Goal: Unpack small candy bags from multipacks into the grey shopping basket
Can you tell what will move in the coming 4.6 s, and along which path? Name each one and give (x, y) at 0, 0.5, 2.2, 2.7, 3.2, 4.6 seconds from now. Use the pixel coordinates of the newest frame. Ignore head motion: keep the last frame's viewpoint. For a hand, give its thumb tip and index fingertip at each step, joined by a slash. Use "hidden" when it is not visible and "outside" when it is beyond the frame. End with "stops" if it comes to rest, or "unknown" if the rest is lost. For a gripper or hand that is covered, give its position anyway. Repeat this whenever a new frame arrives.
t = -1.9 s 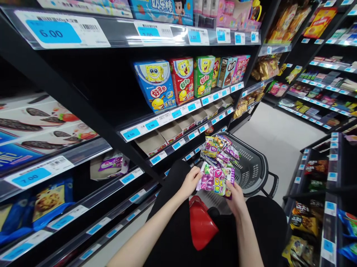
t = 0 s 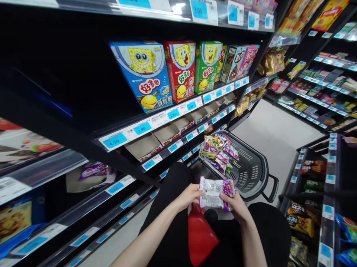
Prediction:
purple grape candy bag: (216, 194) (229, 150) hidden hidden hidden hidden
purple grape candy bag: (95, 171) hidden hidden hidden (86, 169) (193, 196)
left hand: (208, 191)/(208, 193) (203, 181)/(203, 185) unknown
right hand: (221, 193)/(218, 191) (221, 153)/(222, 151) (226, 191)/(226, 195) (224, 193)/(225, 195) (221, 189)/(222, 188) (210, 199)/(209, 200)

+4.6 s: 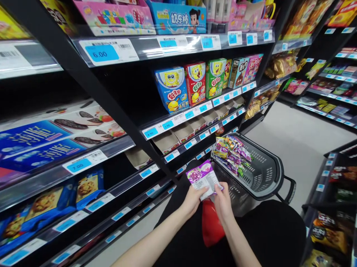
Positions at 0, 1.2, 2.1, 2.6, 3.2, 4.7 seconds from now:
purple grape candy bag: (204, 180) (212, 186) (211, 189) (212, 185) (209, 187) (215, 194)
left hand: (210, 188)/(210, 180) (206, 190)/(205, 178) (202, 188)/(201, 185) (202, 186)/(196, 176) (199, 190)/(198, 185) (204, 200)/(204, 191)
right hand: (218, 182)/(218, 185) (221, 190)/(220, 181) (221, 186)/(222, 190) (221, 186)/(221, 188) (220, 185)/(221, 189) (228, 188)/(229, 193)

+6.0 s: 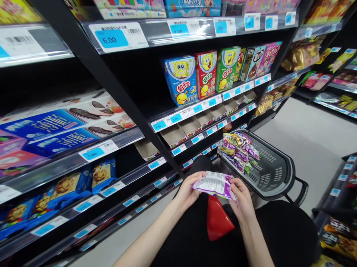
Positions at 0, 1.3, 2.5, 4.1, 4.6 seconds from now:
purple grape candy bag: (215, 185) (217, 184) (220, 187) (238, 154) (238, 154)
left hand: (203, 177)/(206, 175) (207, 178)/(204, 169) (208, 184)/(207, 171) unknown
right hand: (231, 183)/(231, 183) (228, 182)/(234, 172) (229, 185)/(229, 176) (236, 160)/(233, 164) (238, 164)/(234, 167)

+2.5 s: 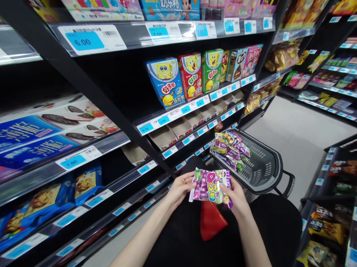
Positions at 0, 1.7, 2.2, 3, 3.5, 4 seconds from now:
purple grape candy bag: (211, 186) (230, 153) stops
open cardboard candy display box: (136, 155) hidden hidden (251, 103) (236, 96) (242, 92)
right hand: (219, 184)/(220, 175) (228, 159)/(226, 163) (230, 163)/(226, 166) (234, 165)/(230, 164) (234, 169)/(230, 169) (233, 172)/(229, 170)

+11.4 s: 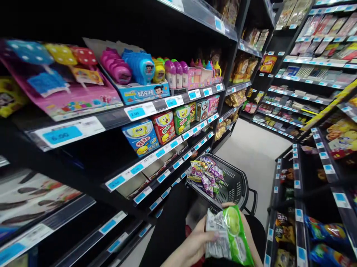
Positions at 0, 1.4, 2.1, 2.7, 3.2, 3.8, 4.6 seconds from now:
green candy bag: (228, 235) (207, 213) (205, 216) (211, 210) (209, 209) (208, 216) (206, 212)
left hand: (219, 231)/(219, 213) (201, 211)/(202, 205) (200, 210)/(198, 211) (199, 214)/(204, 206) (201, 206)/(198, 215) (201, 210)/(200, 204) (197, 206)/(197, 201)

